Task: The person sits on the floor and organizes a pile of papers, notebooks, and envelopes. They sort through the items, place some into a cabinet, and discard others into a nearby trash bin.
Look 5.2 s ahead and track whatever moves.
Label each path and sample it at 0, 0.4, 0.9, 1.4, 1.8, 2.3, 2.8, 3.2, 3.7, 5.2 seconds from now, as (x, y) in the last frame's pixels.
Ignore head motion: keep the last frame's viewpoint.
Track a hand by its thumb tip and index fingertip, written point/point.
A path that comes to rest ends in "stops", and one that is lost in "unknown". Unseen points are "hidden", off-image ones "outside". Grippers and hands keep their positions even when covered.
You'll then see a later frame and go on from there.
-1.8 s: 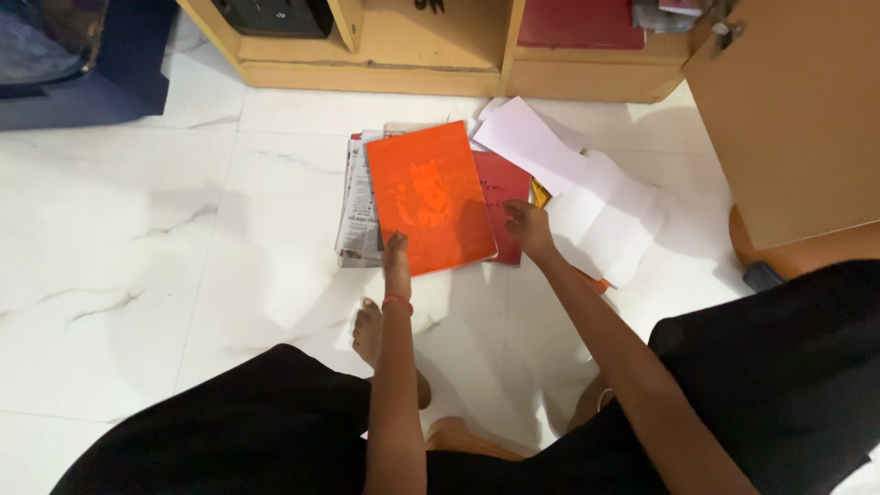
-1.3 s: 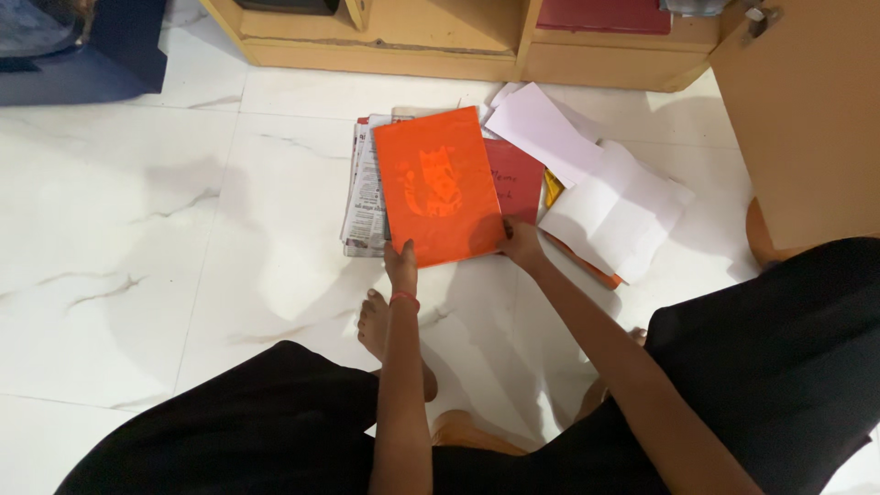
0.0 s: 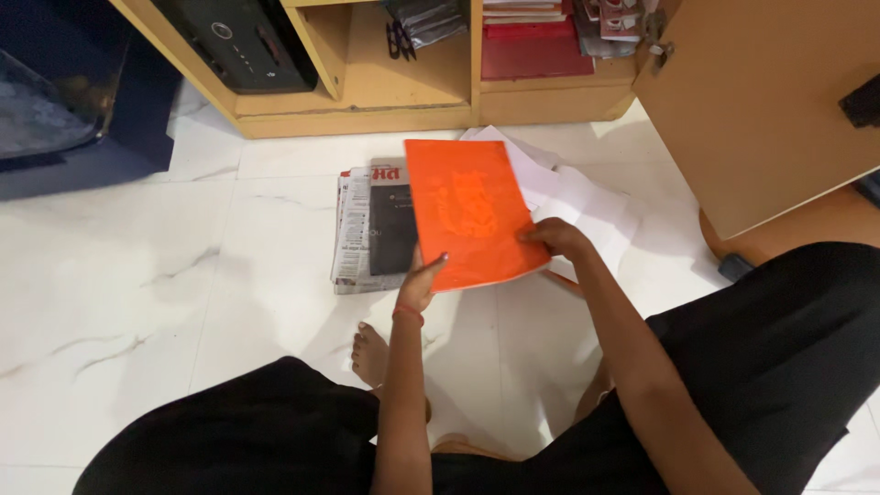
large orange-covered notebook: (472, 210) (538, 230) (543, 229) (543, 229) (543, 229) (543, 229) (543, 229) (543, 229) (549, 229) (728, 48)
folded newspaper with dark advert: (393, 217) (393, 217) (393, 217) (392, 183) (384, 193) (392, 202) (394, 223) (381, 224) (384, 203) (384, 203)
left hand: (446, 255)/(431, 235) (513, 280)/(505, 263) (483, 260)/(471, 250) (400, 269)/(382, 261) (391, 268)/(374, 264) (371, 263)/(365, 263) (394, 277)/(376, 268) (393, 278)/(378, 270) (519, 260)/(503, 263) (646, 91)/(641, 69)
right hand: (524, 237)/(526, 237) (586, 249)/(588, 237) (556, 227)/(567, 207) (469, 246)/(466, 228) (438, 252)/(436, 240) (428, 275)/(424, 255) (428, 285)/(423, 259) (473, 238)/(477, 219) (597, 261)/(617, 247) (715, 140)/(735, 113)

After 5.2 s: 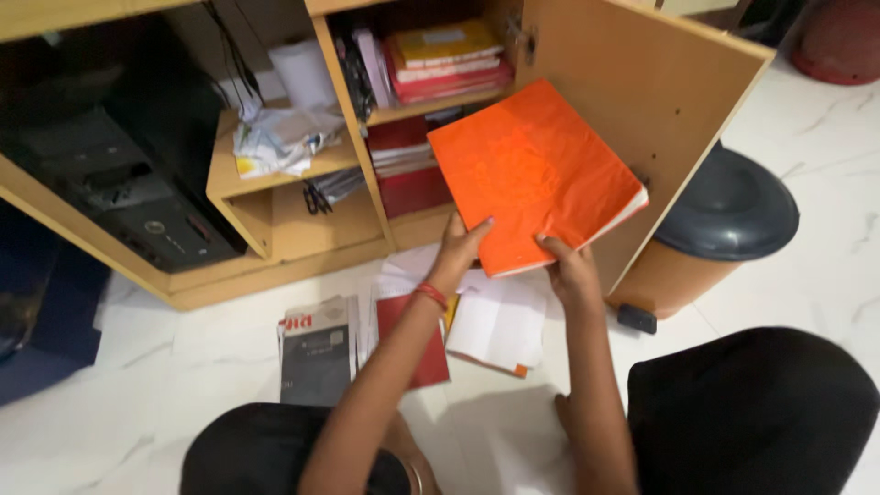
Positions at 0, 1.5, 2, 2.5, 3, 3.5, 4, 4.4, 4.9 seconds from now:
large orange-covered notebook: (533, 176) (516, 211) (495, 172) (489, 120) (486, 87) (492, 86) hidden hidden hidden
left hand: (487, 217)/(481, 201) (438, 74)/(441, 55) (441, 52)/(440, 42) (439, 54)/(436, 44) (442, 58)/(439, 49) (441, 62)/(436, 48) (438, 73)/(440, 61) (442, 71)/(443, 63) (479, 199)/(467, 192)
right hand: (546, 240)/(555, 217) (534, 255)/(544, 233) (525, 214)/(523, 206) (487, 144)/(487, 138) (457, 86)/(447, 87) (459, 89)/(462, 89) (462, 126)/(465, 125) (458, 284)/(479, 291) (474, 300)/(475, 295)

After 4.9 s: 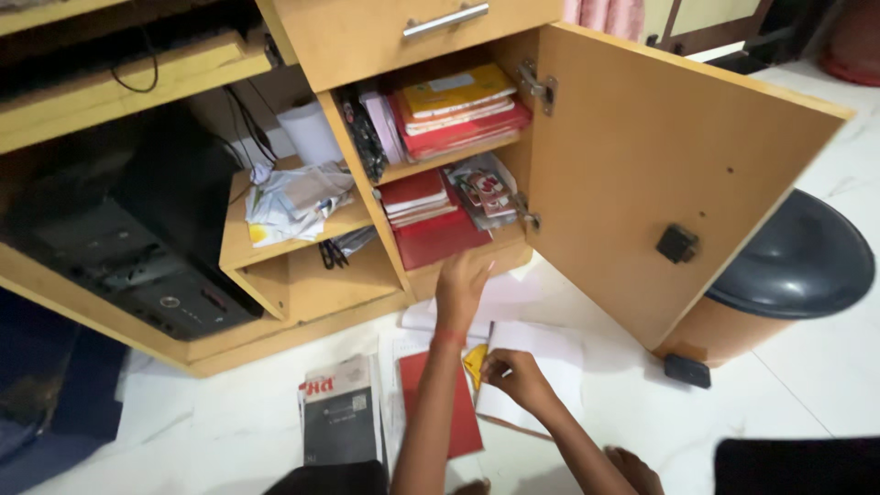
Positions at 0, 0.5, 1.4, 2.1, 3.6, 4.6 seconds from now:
creased blank white paper: (536, 371) (536, 371) (524, 387) (583, 377) (573, 384) (559, 366)
yellow cloth: (474, 364) (474, 364) (474, 364) (471, 369) outside outside
small orange notebook with label: hidden (538, 461) (538, 461) (538, 461) (513, 402) (520, 414)
left hand: (488, 269)/(474, 260) (468, 440)/(460, 444) (466, 459)/(459, 447) (494, 393)/(483, 386) (523, 441)/(514, 433) (504, 430)/(499, 427)
right hand: (485, 377)/(486, 372) (499, 380)/(493, 366) (507, 437)/(508, 408) (564, 435)/(567, 402) (584, 424)/(636, 428) (566, 390)/(612, 393)

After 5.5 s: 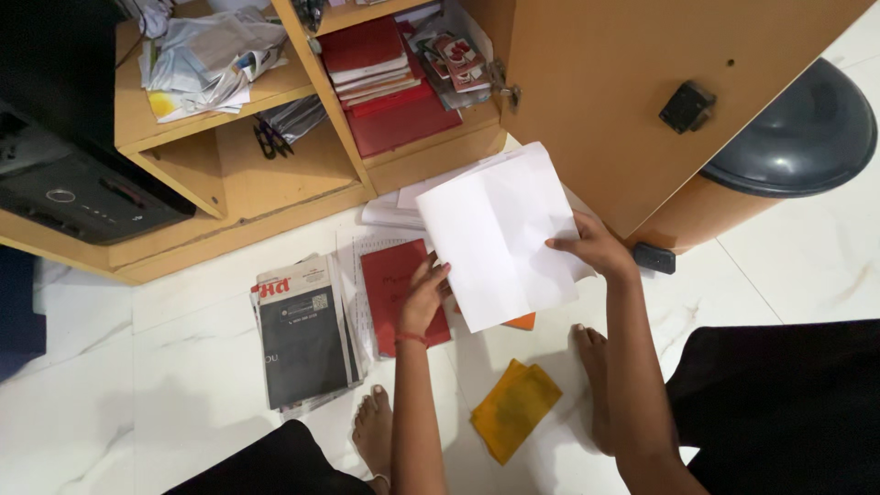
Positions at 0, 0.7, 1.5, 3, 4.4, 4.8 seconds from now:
creased blank white paper: (503, 237) (565, 271) (596, 288) stops
small orange notebook with label: (520, 322) (520, 322) (496, 272) outside hidden hidden
left hand: (448, 266)/(448, 250) (460, 285)/(453, 277) (467, 308)/(451, 288) (387, 3)/outside unknown
right hand: (549, 244)/(544, 223) (584, 273)/(591, 247) (524, 296)/(533, 292) (453, 2)/outside unknown

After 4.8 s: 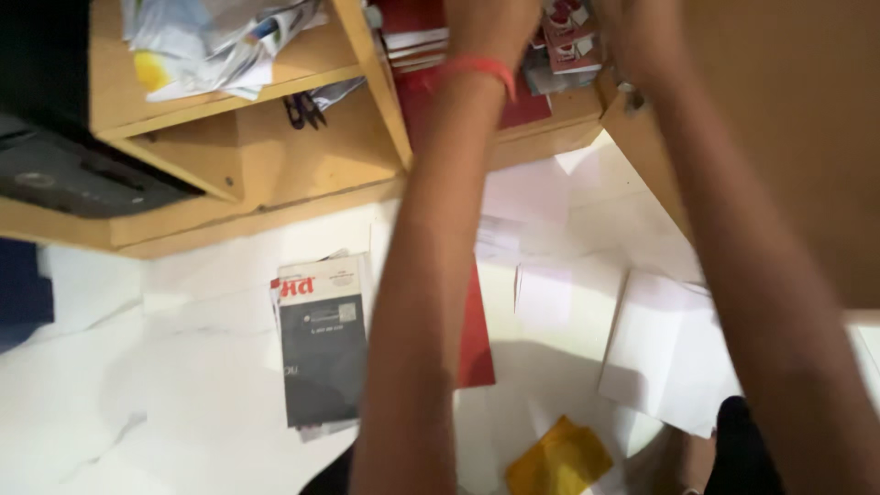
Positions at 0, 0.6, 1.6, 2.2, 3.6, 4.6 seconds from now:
red memo book: (476, 337) (429, 316) (478, 320) (603, 355) (548, 296) outside

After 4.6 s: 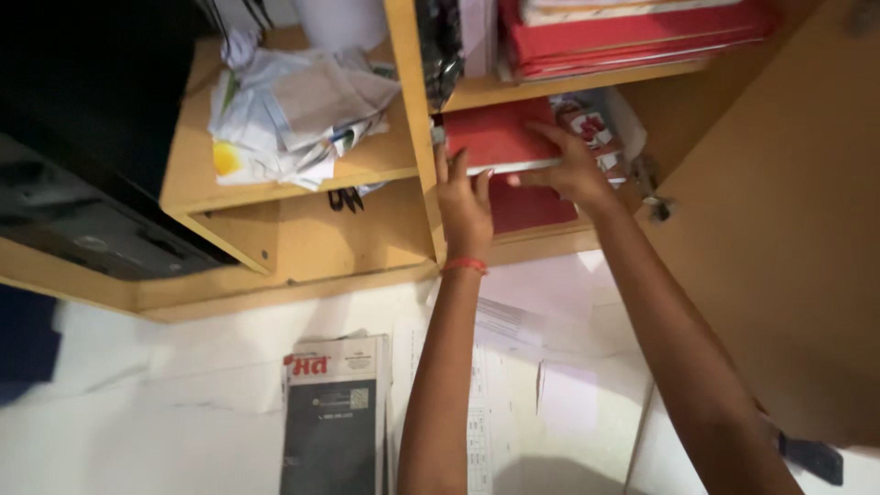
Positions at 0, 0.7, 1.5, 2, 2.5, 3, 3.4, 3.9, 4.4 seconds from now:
white sheet with printed tables: (477, 419) (477, 419) (477, 419) (477, 419) (484, 404) (531, 422) (581, 468) (583, 467) (716, 400)
left hand: (488, 174)/(469, 151) (505, 225)/(484, 206) (462, 490)/(431, 479) outside/(459, 481) (463, 477)/(448, 471) (494, 490)/(479, 441) outside/(505, 462) outside/(500, 463) outside/(590, 428)
right hand: (518, 183)/(531, 129) (538, 252)/(550, 206) outside/(503, 460) outside/(527, 465) (514, 463)/(521, 433) (624, 466)/(626, 414) outside/(639, 451) outside/(714, 444) outside

